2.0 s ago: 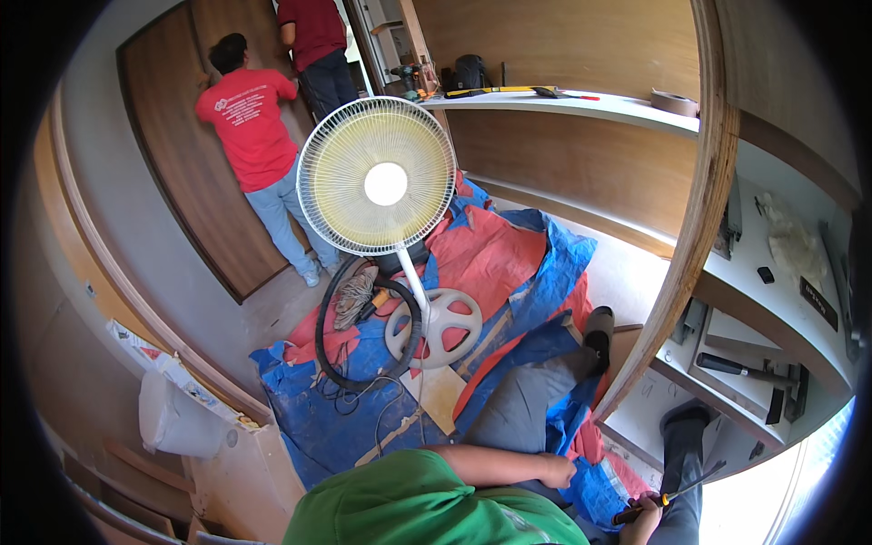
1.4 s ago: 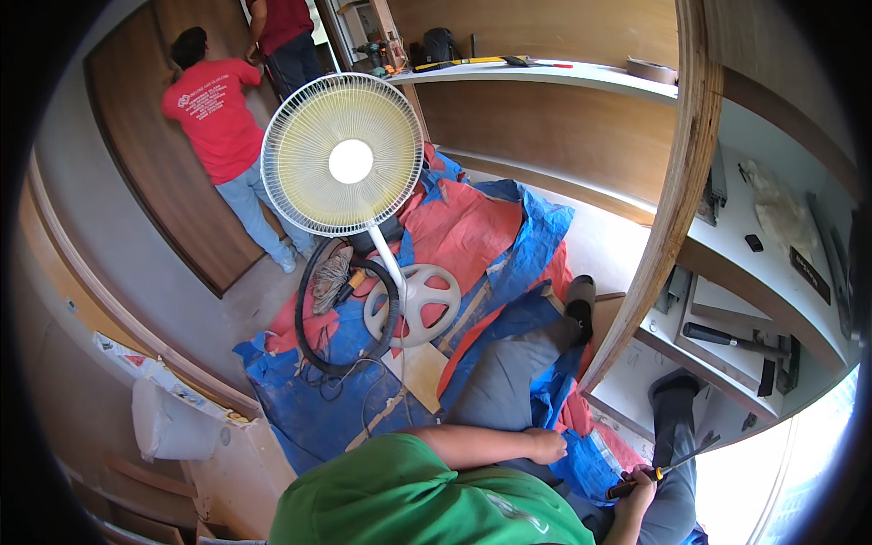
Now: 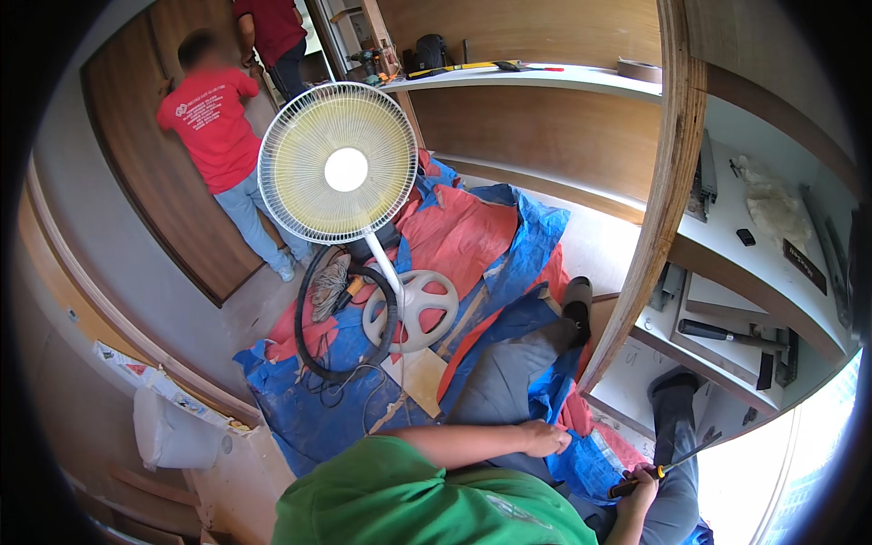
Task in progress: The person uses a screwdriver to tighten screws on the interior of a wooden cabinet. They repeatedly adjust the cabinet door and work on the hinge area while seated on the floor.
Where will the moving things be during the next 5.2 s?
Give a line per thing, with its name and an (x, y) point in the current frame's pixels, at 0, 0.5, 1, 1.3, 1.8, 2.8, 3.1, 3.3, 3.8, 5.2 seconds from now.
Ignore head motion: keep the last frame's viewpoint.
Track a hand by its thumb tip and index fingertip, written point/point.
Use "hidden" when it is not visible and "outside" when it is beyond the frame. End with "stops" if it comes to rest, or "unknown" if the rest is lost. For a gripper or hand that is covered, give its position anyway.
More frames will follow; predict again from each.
left hand: (558, 449)/(555, 452) (519, 390)/(516, 360) (520, 388)/(516, 358) (501, 363)/(473, 372) (499, 363)/(475, 373) (500, 362)/(475, 372) (491, 355)/(475, 372) (486, 355)/(474, 370) (486, 353)/(474, 370) (476, 351)/(468, 358)

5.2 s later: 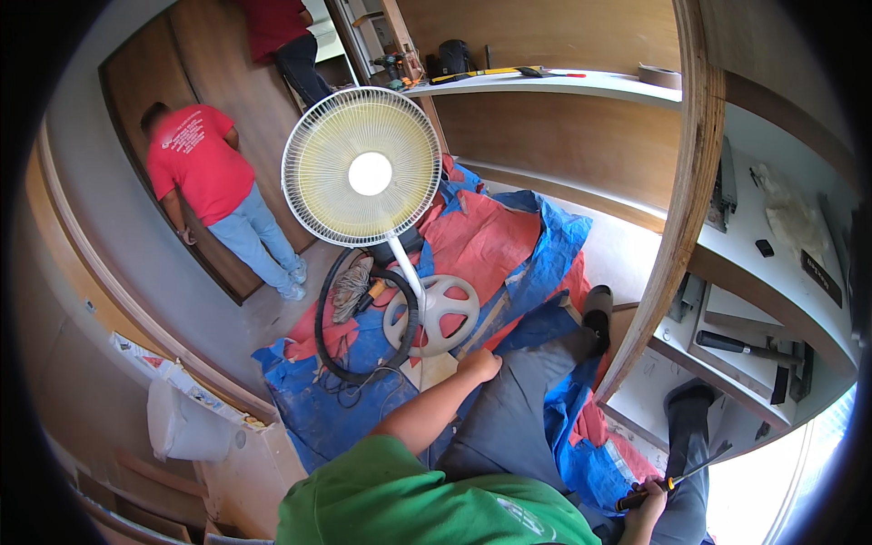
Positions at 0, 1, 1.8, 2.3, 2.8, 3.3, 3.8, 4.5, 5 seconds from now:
flat steel file with black and yellow handle: (677, 480) (674, 482) (707, 435) (733, 389) (740, 402) (753, 367) (756, 356) (756, 351) (760, 359)
left hand: (495, 357)/(486, 364) (699, 316)/(710, 310) (681, 339)/(684, 354) (733, 337)/(738, 344) (705, 351)/(709, 356) (748, 336)/(749, 348) (763, 324)/(754, 350) (758, 320)/(746, 351) (763, 330)/(748, 359)
right hand: (650, 481)/(655, 479) (641, 484)/(645, 481) (682, 458)/(696, 458) (723, 427)/(745, 410) (730, 434)/(753, 414) (747, 394)/(760, 410) (755, 380)/(767, 398) (758, 377)/(771, 392) (760, 379)/(768, 399)

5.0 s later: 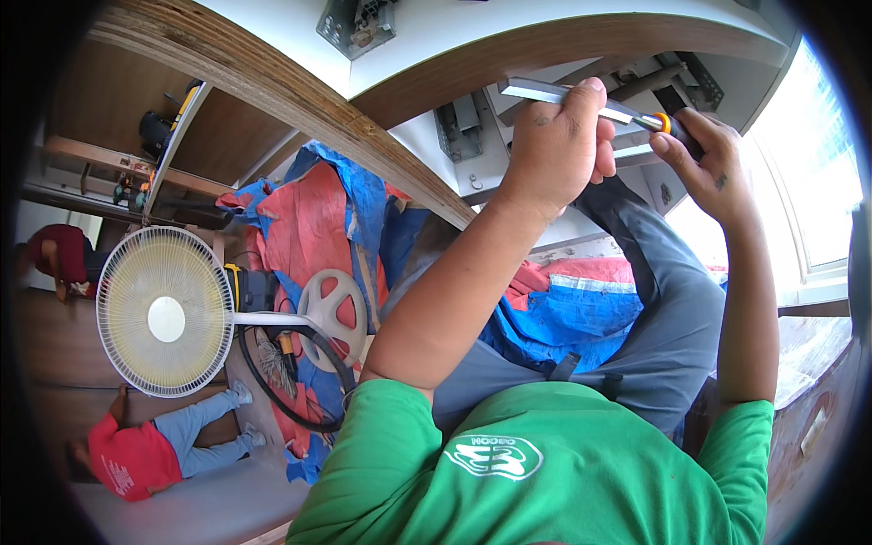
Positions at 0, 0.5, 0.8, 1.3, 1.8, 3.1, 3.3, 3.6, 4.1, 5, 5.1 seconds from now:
flat steel file with black and yellow handle: (620, 113) (605, 115) (599, 113) (609, 118) (586, 113) (569, 123) (557, 122) (552, 125) (592, 143) (611, 147) (603, 141)
left hand: (589, 80)/(601, 129) (575, 79)/(589, 130) (562, 80)/(574, 130) (577, 84)/(585, 134) (545, 81)/(552, 127) (530, 88)/(536, 135) (514, 89)/(524, 138) (510, 96)/(516, 144) (556, 109)/(562, 156) (513, 228)/(514, 216) (527, 220)/(525, 202)
right hand: (643, 135)/(675, 143) (635, 142)/(670, 146) (633, 141)/(667, 144) (627, 140)/(663, 148) (620, 145)/(658, 139) (604, 145)/(650, 151) (599, 153)/(642, 147) (589, 150)/(637, 149) (651, 197)/(668, 170) (663, 187)/(680, 163) (653, 187)/(675, 170)

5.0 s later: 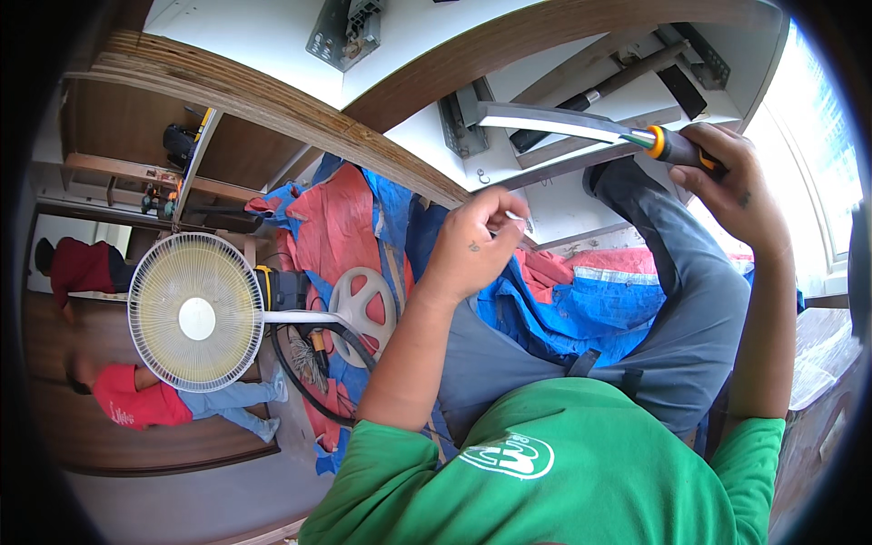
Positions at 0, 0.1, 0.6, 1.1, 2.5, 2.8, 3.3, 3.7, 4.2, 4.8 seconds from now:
flat steel file with black and yellow handle: (613, 132) (605, 127) (596, 105) (597, 105) (559, 117) (554, 111) (574, 110) (538, 116) (548, 116) (523, 123)
left hand: (521, 220)/(523, 209) (533, 212)/(531, 194) (554, 79)/(590, 121) (556, 72)/(586, 128) (518, 84)/(541, 129) (509, 80)/(538, 126) (527, 85)/(545, 131) (488, 88)/(522, 133) (494, 94)/(515, 136) (475, 96)/(506, 139)
right hand: (669, 171)/(687, 145) (659, 172)/(683, 152) (636, 148)/(681, 143) (633, 142)/(676, 140) (611, 151)/(663, 144) (612, 145)/(661, 135) (613, 146)/(664, 142) (603, 147)/(653, 139) (599, 147)/(650, 141) (584, 151)/(635, 141)

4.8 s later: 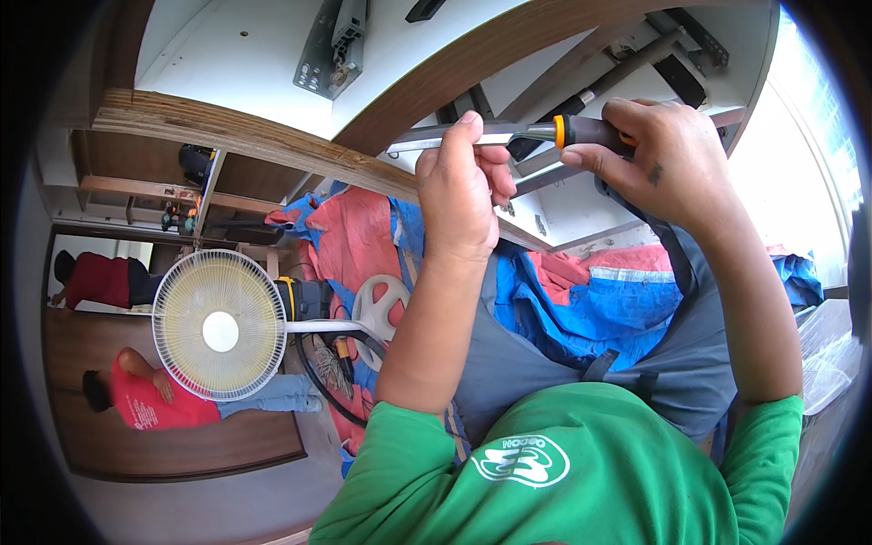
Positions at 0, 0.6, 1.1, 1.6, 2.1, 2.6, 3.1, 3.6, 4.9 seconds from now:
flat steel file with black and yellow handle: (515, 132) (554, 138) (560, 136) (566, 129) (551, 128) (601, 148) (649, 254) (632, 271) (626, 283)
left hand: (465, 110)/(500, 150) (507, 119)/(531, 164) (515, 110)/(540, 157) (515, 105)/(543, 154) (508, 102)/(537, 149) (494, 200)/(515, 214) (491, 447)/(510, 455) (517, 462)/(537, 461) (510, 461)/(532, 462)
right hand: (578, 157)/(632, 141) (608, 174)/(665, 164) (602, 168)/(643, 167) (601, 155)/(647, 159) (591, 151)/(641, 156) (635, 176)/(664, 182) (632, 282)/(645, 285) (630, 296)/(649, 296) (629, 306)/(646, 298)

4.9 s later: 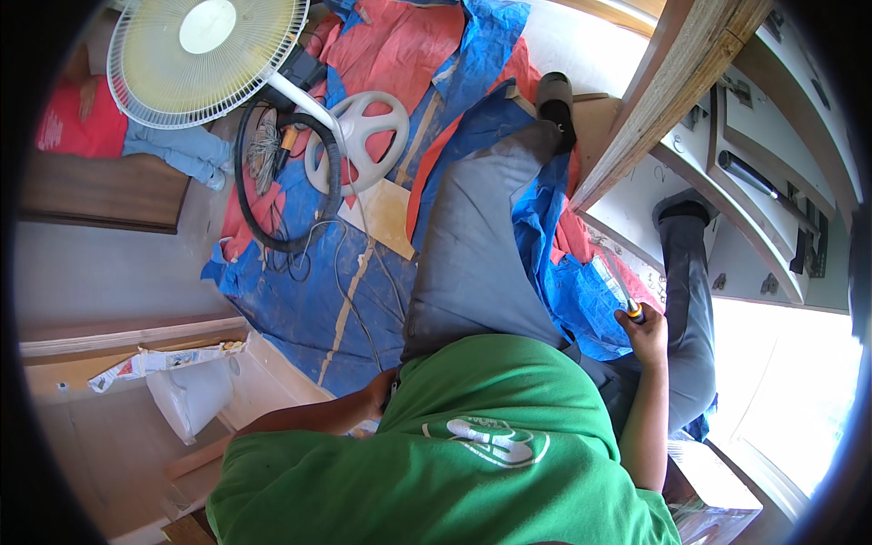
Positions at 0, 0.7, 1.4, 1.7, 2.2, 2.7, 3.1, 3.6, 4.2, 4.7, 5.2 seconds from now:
flat steel file with black and yellow handle: (628, 297) (596, 286) stops
left hand: (402, 367)/(419, 380) (402, 312)/(412, 319) (489, 156)/(492, 145) (644, 49)/(664, 71) (686, 30)/(701, 45) (725, 58)/(741, 76) (722, 59)/(734, 73) (758, 93)/(770, 109) (784, 116)/(784, 127) (761, 87)/(769, 110) (712, 48)/(721, 58)
right hand: (617, 315)/(631, 321) (600, 314)/(613, 316) (597, 309)/(608, 309) stops

